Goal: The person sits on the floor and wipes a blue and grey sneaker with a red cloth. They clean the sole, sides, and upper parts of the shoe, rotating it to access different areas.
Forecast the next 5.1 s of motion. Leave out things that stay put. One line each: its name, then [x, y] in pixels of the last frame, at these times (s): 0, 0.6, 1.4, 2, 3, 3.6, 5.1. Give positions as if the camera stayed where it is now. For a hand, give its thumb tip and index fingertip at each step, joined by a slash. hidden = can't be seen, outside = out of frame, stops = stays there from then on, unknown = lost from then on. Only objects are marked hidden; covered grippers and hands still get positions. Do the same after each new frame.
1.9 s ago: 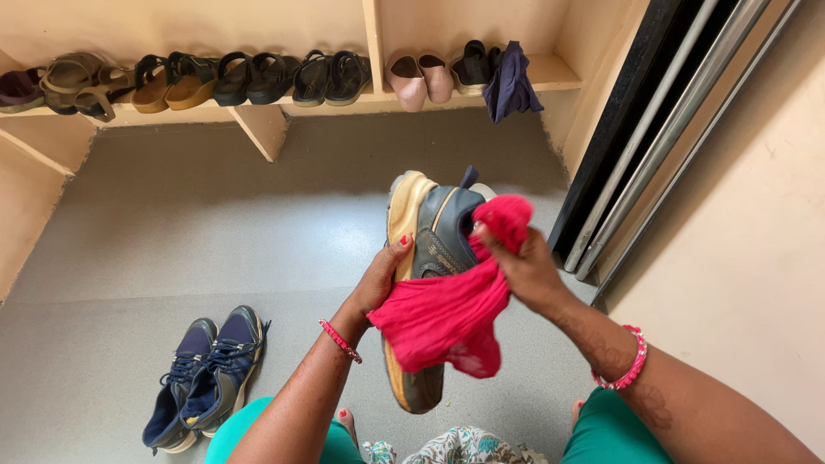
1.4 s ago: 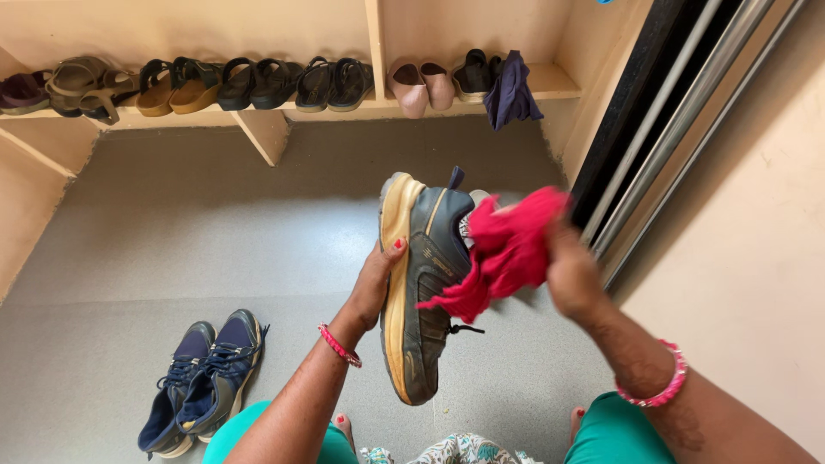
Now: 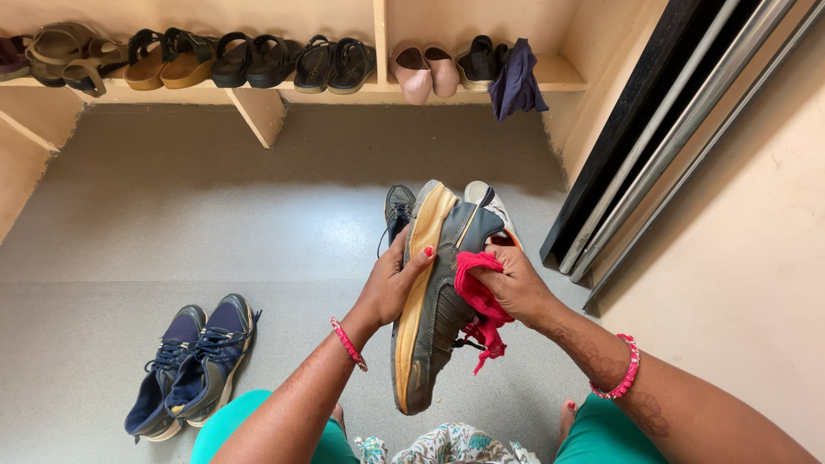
blue and grey sneaker with tan sole: [437, 294] [415, 307] [416, 300] [420, 302] [422, 302] [431, 302] [421, 302]
red cloth: [481, 299] [481, 330] [472, 313] stops
left hand: [434, 250]/[416, 220] [413, 242]/[436, 268] [409, 242]/[419, 250] [415, 240]/[430, 263] [414, 244]/[424, 254] [421, 248]/[424, 243] [414, 245]/[422, 252]
right hand: [468, 264]/[469, 276] [474, 310]/[453, 278] [459, 285]/[468, 289] [467, 297]/[453, 283] [470, 299]/[453, 283] [461, 274]/[463, 285] [467, 298]/[462, 291]

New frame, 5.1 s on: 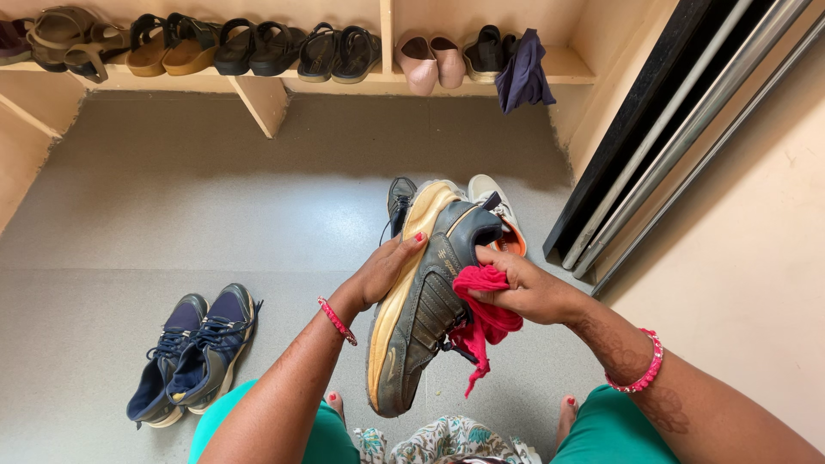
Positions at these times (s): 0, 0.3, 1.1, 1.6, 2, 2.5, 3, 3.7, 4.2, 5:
blue and grey sneaker with tan sole: [424, 295] [429, 291] [444, 275] [435, 277] [425, 262] [419, 260] [426, 266] stops
red cloth: [481, 312] [481, 304] [481, 300] [482, 304] [509, 248] [438, 285] [455, 271] [452, 268] [456, 284] [459, 265]
left hand: [419, 238]/[426, 246] [424, 239]/[425, 230] [443, 261]/[413, 200] [426, 243]/[416, 212] [403, 219]/[400, 209] [422, 231]/[388, 211] [433, 237]/[395, 216] [437, 238]/[389, 212] [426, 233]/[386, 211] [427, 235]/[392, 214]
right hand: [471, 292]/[466, 285] [466, 278]/[466, 285] [479, 257]/[478, 291] [469, 277]/[463, 259] [506, 234]/[527, 211] [434, 299]/[433, 264] [449, 273]/[446, 248] [450, 269]/[444, 238] [445, 274]/[438, 240] [446, 263]/[444, 227]

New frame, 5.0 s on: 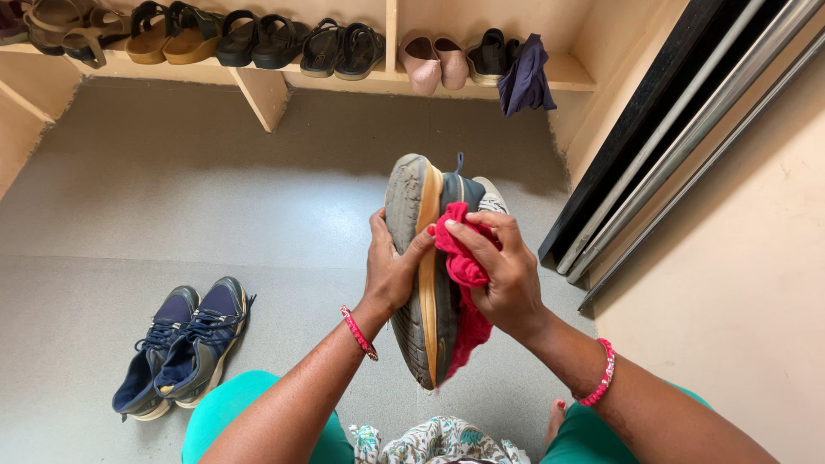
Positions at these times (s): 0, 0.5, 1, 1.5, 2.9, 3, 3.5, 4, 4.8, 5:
red cloth: [464, 264] [432, 298] [452, 270] [456, 268] [461, 253] [462, 255] [450, 259] stops
left hand: [432, 233]/[398, 212] [412, 222]/[384, 208] [436, 240]/[395, 215] [430, 229]/[397, 210] stops
right hand: [451, 262]/[451, 225] [431, 317]/[422, 280] [450, 271]/[445, 232] [454, 269]/[445, 230] [465, 257]/[452, 217] [463, 258]/[451, 215] [454, 263]/[439, 230] [456, 251]/[442, 220] [450, 265]/[439, 236] [454, 258]/[443, 228]

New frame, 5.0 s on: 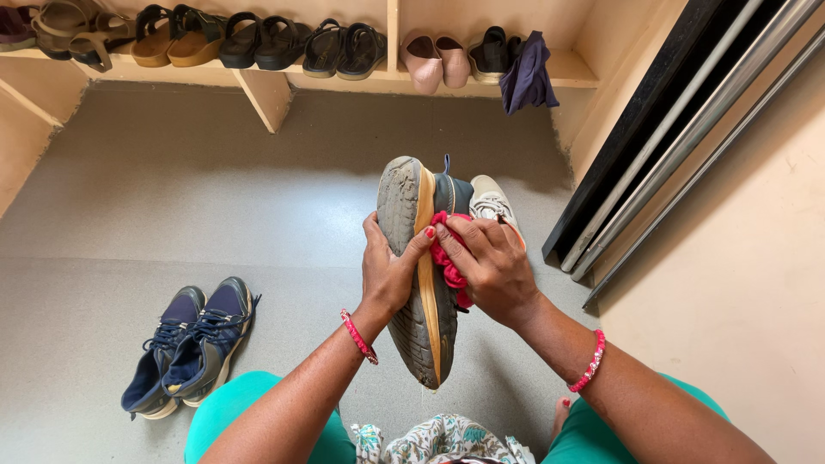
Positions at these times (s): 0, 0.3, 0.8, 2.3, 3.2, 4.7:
red cloth: [449, 258] [466, 250] [454, 256] stops
right hand: [453, 257]/[442, 228] [464, 244]/[457, 210] [458, 249]/[444, 221] [456, 256]/[441, 225] stops

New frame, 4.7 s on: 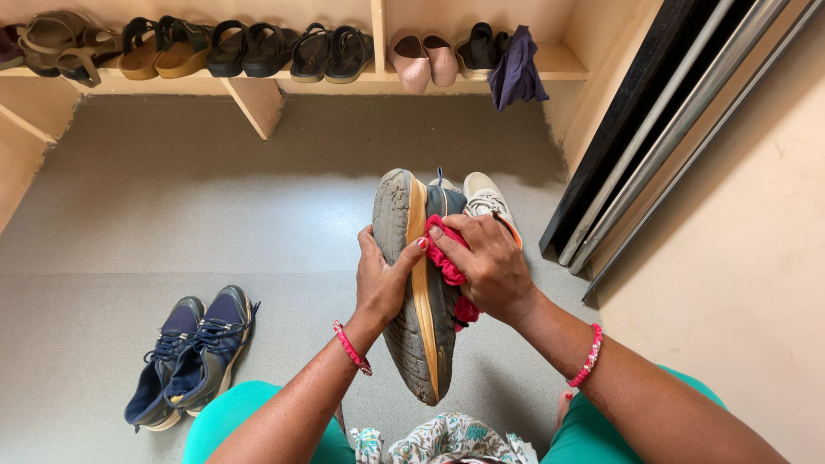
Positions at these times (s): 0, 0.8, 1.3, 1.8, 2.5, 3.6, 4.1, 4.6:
red cloth: [449, 260] [438, 284] [468, 251] [464, 263] [465, 248] [434, 289] [451, 264] [465, 253]
right hand: [445, 256]/[435, 225] [438, 290]/[424, 264] [461, 258]/[457, 228] [460, 257]/[453, 228] [462, 245]/[453, 212] [438, 299]/[421, 274] [448, 271]/[438, 241] [460, 249]/[452, 218]

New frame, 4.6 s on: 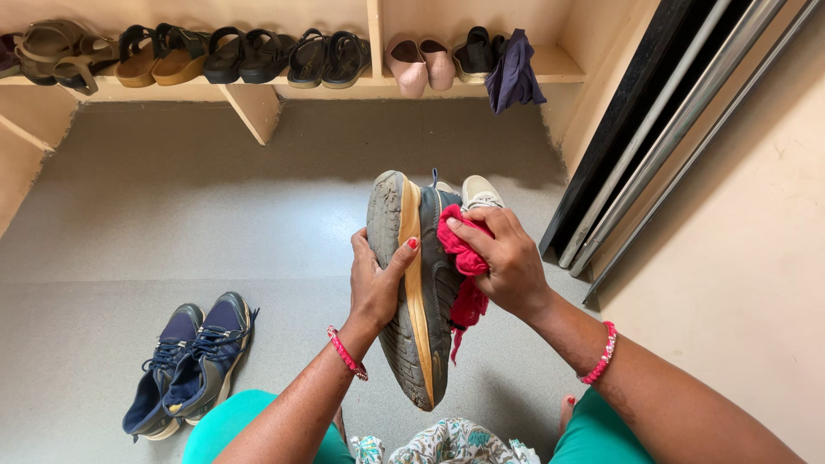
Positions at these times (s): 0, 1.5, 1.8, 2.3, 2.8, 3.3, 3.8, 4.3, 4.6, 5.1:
blue and grey sneaker with tan sole: [412, 285] [416, 290] [425, 298] [418, 284] [405, 276] [415, 299] [387, 239] [343, 210] [369, 243] [383, 261]
red cloth: [464, 258] [450, 284] [446, 286] [456, 264] [474, 310] [454, 295] [408, 322] [421, 320] [446, 254] [418, 235]
left hand: [413, 245]/[379, 230] [418, 250]/[385, 235] [430, 258]/[397, 238] [408, 242]/[387, 233] [377, 237]/[366, 230] [410, 257]/[381, 228] [350, 189]/[345, 190] [282, 164]/[326, 154] [341, 179]/[372, 197] [367, 192]/[390, 215]
right hand: [459, 253]/[450, 222] [447, 293]/[437, 258] [439, 296]/[433, 257] [453, 276]/[443, 234] [465, 307]/[466, 278] [449, 290]/[434, 252] [411, 334]/[392, 301] [427, 327]/[421, 313] [442, 239]/[434, 216] [425, 251]/[399, 224]

